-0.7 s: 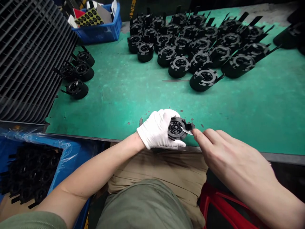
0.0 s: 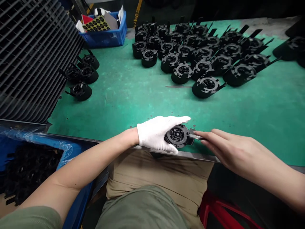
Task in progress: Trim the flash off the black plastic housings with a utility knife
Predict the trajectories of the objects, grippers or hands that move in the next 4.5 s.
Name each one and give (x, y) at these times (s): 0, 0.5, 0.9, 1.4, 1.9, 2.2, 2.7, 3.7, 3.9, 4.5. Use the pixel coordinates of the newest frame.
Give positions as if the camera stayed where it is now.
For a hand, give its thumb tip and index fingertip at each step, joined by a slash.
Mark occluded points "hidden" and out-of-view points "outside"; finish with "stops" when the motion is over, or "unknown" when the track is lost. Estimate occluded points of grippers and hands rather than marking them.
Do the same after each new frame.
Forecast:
utility knife: (199, 137) (195, 137) (193, 136) (191, 136) (209, 124) (199, 139) (191, 137) (197, 142) (193, 141) (190, 139)
left hand: (178, 154)/(190, 119) (179, 154)/(191, 121) (179, 154)/(190, 120) (177, 155)/(187, 121) (180, 158)/(184, 122) (182, 155)/(172, 122) (181, 151)/(177, 130) (184, 157)/(161, 134) (185, 159)/(176, 122) (186, 156)/(184, 119)
right hand: (203, 142)/(193, 133) (218, 146)/(188, 136) (212, 137)/(188, 134) (211, 131)/(188, 132) (213, 130)/(199, 123) (203, 146)/(194, 133) (217, 150)/(192, 134) (207, 150)/(196, 138) (206, 147)/(192, 137) (208, 146)/(194, 142)

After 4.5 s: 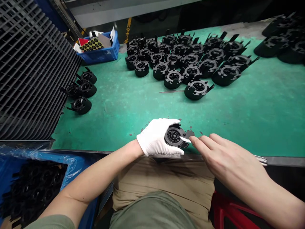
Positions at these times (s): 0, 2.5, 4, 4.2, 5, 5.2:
utility knife: (190, 141) (190, 137) hidden (192, 144) (207, 137) (202, 137)
left hand: (187, 159)/(181, 122) (181, 158)/(186, 123) (181, 162)/(183, 127) (186, 160)/(182, 133) (182, 157)/(176, 122) (178, 154)/(168, 121)
right hand: (207, 147)/(193, 144) (209, 138)/(189, 137) unknown

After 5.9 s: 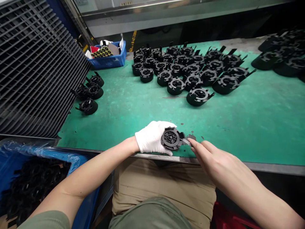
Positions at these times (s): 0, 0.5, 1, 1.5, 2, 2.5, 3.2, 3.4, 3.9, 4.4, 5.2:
utility knife: (190, 144) (185, 142) (186, 144) (189, 141) (190, 143) (189, 145) (190, 147) (185, 146) (184, 148) (184, 148) (185, 144)
left hand: (174, 158)/(175, 128) (175, 158)/(177, 131) (174, 157)/(178, 132) (174, 157)/(177, 132) (176, 158)/(178, 133) (176, 158)/(177, 131) (178, 155)/(168, 133) (173, 163)/(174, 127) (178, 161)/(179, 130) stops
right hand: (206, 153)/(190, 141) (213, 157)/(186, 142) (206, 145)/(186, 142) (195, 144)/(190, 141) (217, 153)/(190, 143) (216, 157)/(189, 145) (194, 154)/(189, 144) (191, 152)/(187, 144) (207, 158)/(187, 145) (209, 158)/(187, 146) (203, 154)/(189, 150)

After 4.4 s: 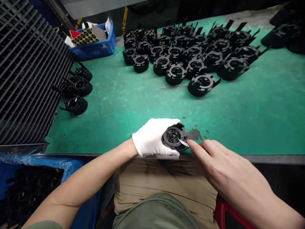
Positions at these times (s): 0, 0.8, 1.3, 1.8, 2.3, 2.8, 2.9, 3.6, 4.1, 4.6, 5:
utility knife: (187, 144) (188, 140) (200, 136) (193, 137) (195, 140) (194, 142) (194, 141) (194, 142) (200, 144) (192, 143) (192, 144)
left hand: (182, 158)/(181, 125) (181, 155)/(182, 123) (170, 147)/(185, 120) (174, 151)/(182, 126) (183, 161)/(172, 125) (176, 149)/(180, 133) (177, 149)/(179, 134) (178, 148)/(188, 118) (193, 163)/(175, 122) (192, 160)/(178, 133) (191, 156)/(180, 137)
right hand: (216, 155)/(191, 142) (208, 149)/(192, 146) (206, 142)/(197, 135) (214, 142)/(191, 136) (205, 151)/(194, 137) (224, 158)/(191, 141) (225, 156)/(191, 142) (215, 145)/(193, 140) (206, 157)/(194, 138) (220, 164)/(191, 143) (216, 163)/(190, 144)

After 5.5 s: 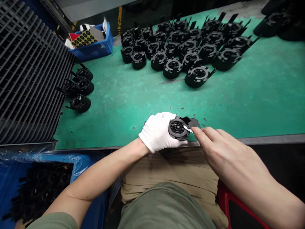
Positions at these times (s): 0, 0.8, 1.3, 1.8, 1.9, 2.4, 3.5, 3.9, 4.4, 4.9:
black plastic housing: (179, 128) (180, 125) (182, 126) (181, 125) (181, 124) (183, 120) (184, 121) (184, 120) (185, 126) (184, 126)
utility knife: (191, 130) (198, 123) (196, 124) (194, 124) (194, 122) (209, 125) (202, 124) (209, 115) (210, 138) hidden
left hand: (188, 145)/(176, 124) (185, 141)/(188, 107) (183, 138)/(189, 109) (181, 138)/(189, 109) (182, 138)/(189, 109) (185, 139)/(192, 103) (186, 137)/(192, 106) (187, 136)/(191, 106) (195, 144)/(181, 114) (195, 144)/(183, 114)
right hand: (209, 144)/(190, 130) (215, 124)/(193, 121) (218, 127)/(192, 126) (212, 119)/(193, 121) (214, 116)/(192, 120) (228, 129)/(202, 120) (224, 125)/(197, 121) (218, 121)/(203, 116) (217, 151)/(210, 128) unknown

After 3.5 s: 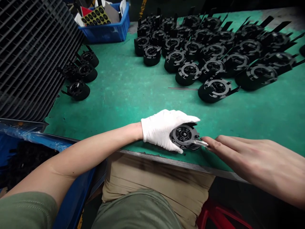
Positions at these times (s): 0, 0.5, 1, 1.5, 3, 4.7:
black plastic housing: (184, 135) (185, 135) (184, 141) (183, 141) (187, 140) (302, 148)
utility knife: (204, 144) (216, 137) (209, 164) hidden (224, 167) outside
left hand: (182, 153)/(199, 121) (183, 152)/(197, 121) (190, 164)/(183, 126) (190, 164)/(186, 127) (186, 157)/(194, 123) (176, 145)/(173, 121)
right hand: (229, 151)/(199, 140) (223, 147)/(208, 136) (213, 180)/(213, 155) unknown

